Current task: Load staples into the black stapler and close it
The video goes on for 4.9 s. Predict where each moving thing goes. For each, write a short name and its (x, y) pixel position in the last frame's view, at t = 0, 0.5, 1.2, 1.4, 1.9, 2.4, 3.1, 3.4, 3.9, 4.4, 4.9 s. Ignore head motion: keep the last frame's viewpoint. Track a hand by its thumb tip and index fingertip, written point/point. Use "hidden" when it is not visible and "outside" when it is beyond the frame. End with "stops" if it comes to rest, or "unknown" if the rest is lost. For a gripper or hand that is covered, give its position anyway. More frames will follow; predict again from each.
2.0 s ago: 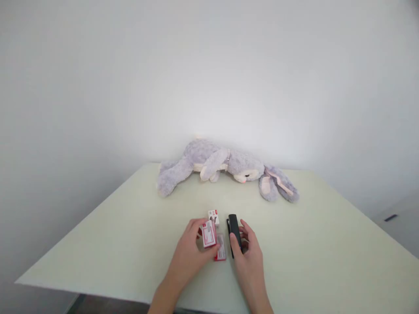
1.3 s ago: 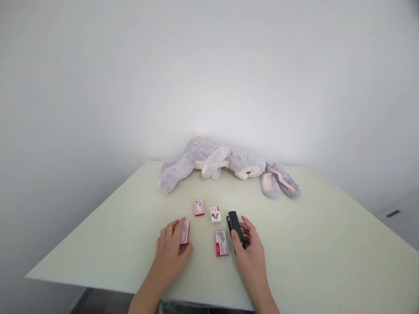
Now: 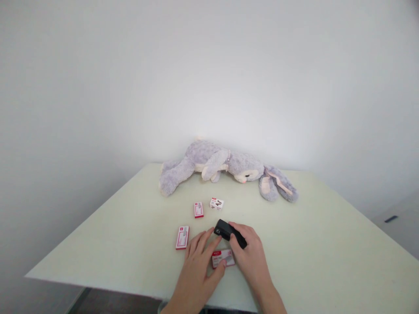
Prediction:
black stapler: (230, 233) (219, 229) (231, 229) (235, 230) (237, 229) (237, 229) (237, 229) (237, 229) (238, 230) (237, 227) (238, 225)
red and white staple box with sliding tray: (223, 258) (223, 258) (223, 258) (223, 258) (223, 257) (229, 255) (229, 252) (230, 245) (219, 246) stops
left hand: (221, 261)/(223, 237) (219, 264)/(221, 234) (224, 261)/(218, 231) (226, 269)/(218, 232) (209, 271)/(215, 252) (218, 268)/(222, 254) (212, 262)/(213, 246) (212, 265)/(211, 235) (214, 262)/(213, 236) (213, 264)/(214, 234) (212, 266)/(219, 239)
right hand: (234, 235)/(230, 224) (209, 229)/(210, 224) (255, 214)/(247, 209) (267, 220)/(260, 215) (268, 253)/(266, 248) (239, 250)/(238, 261) (239, 246)/(243, 260) (242, 243)/(243, 254) (238, 239)/(237, 233) (225, 225)/(220, 231) (219, 229)/(220, 232)

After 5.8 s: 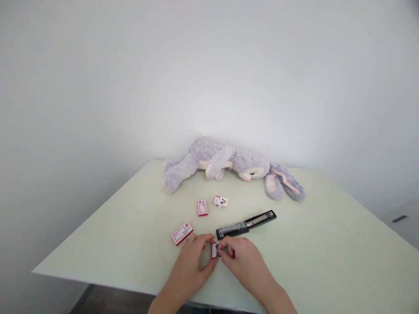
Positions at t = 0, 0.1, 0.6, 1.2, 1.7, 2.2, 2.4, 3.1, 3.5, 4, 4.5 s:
red and white staple box with sliding tray: (216, 251) (216, 251) (217, 253) (228, 252) (241, 254) (234, 256) (230, 257) (231, 252) stops
left hand: (213, 260)/(215, 239) (213, 261)/(216, 239) (214, 261)/(216, 243) (212, 261)/(217, 243) (211, 260)/(216, 250) (215, 261)/(219, 254) (216, 261)/(219, 253) (225, 241)/(222, 228) stops
right hand: (224, 253)/(219, 254) (225, 253)/(220, 254) (226, 253)/(221, 256) (234, 251)/(229, 246) (252, 265)/(247, 248) (247, 265)/(242, 260) (241, 267)/(237, 264) (275, 233)/(276, 222) (271, 224)/(270, 208) (272, 226)/(268, 217) (258, 224)/(257, 215)

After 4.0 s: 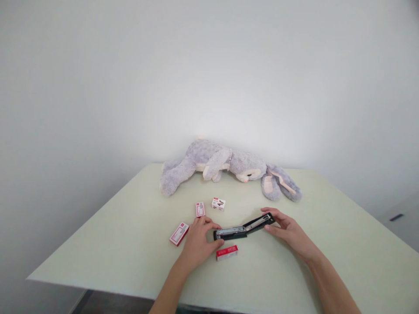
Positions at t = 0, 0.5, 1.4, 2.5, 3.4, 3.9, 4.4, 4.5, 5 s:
black stapler: (244, 229) (238, 230) (229, 232) (231, 226) (231, 226) (233, 221) (240, 217) stops
red-bordered staple box: (179, 234) (179, 234) (179, 234) (179, 234) (185, 226) hidden hidden hidden hidden
red and white staple box with sliding tray: (227, 253) (227, 253) (227, 253) (227, 256) (186, 239) (207, 220) (212, 225) (215, 227) (215, 218)
small red staple box: (200, 209) (200, 209) (200, 209) (200, 209) (200, 209) (204, 199) (211, 203) (213, 205) (215, 202)
left hand: (222, 242)/(222, 230) (221, 242)/(221, 231) (222, 242)/(222, 232) (230, 266)/(232, 258) (190, 238)/(188, 232) (211, 219)/(205, 203) (215, 222)/(210, 203) (217, 223)/(212, 202) (218, 216)/(218, 201)
right hand: (268, 226)/(264, 217) (254, 224)/(253, 216) (227, 239)/(226, 228) (229, 229)/(227, 220) (230, 229)/(228, 218) (232, 224)/(230, 215) (240, 218)/(240, 210) stops

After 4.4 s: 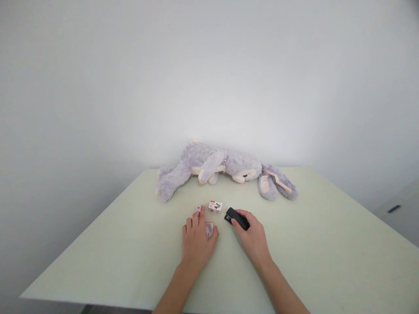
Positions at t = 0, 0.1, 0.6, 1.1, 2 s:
black stapler: (237, 219) (238, 219) (238, 218) (234, 221) (229, 230)
red and white staple box with sliding tray: (209, 229) (212, 231) (212, 221) (213, 229) (215, 233)
small red staple box: (199, 209) (201, 211) (205, 206) (205, 211) (205, 217)
small white staple box: (215, 207) (215, 207) (216, 209) (217, 210) (215, 216)
left hand: (212, 226)/(207, 206) (214, 227)/(208, 206) (215, 220)/(215, 204) (216, 227)/(212, 213) (218, 231)/(216, 214)
right hand: (237, 220)/(236, 212) (237, 220)/(237, 212) (238, 220)/(237, 212) (235, 223)/(233, 214) (228, 237)/(227, 218)

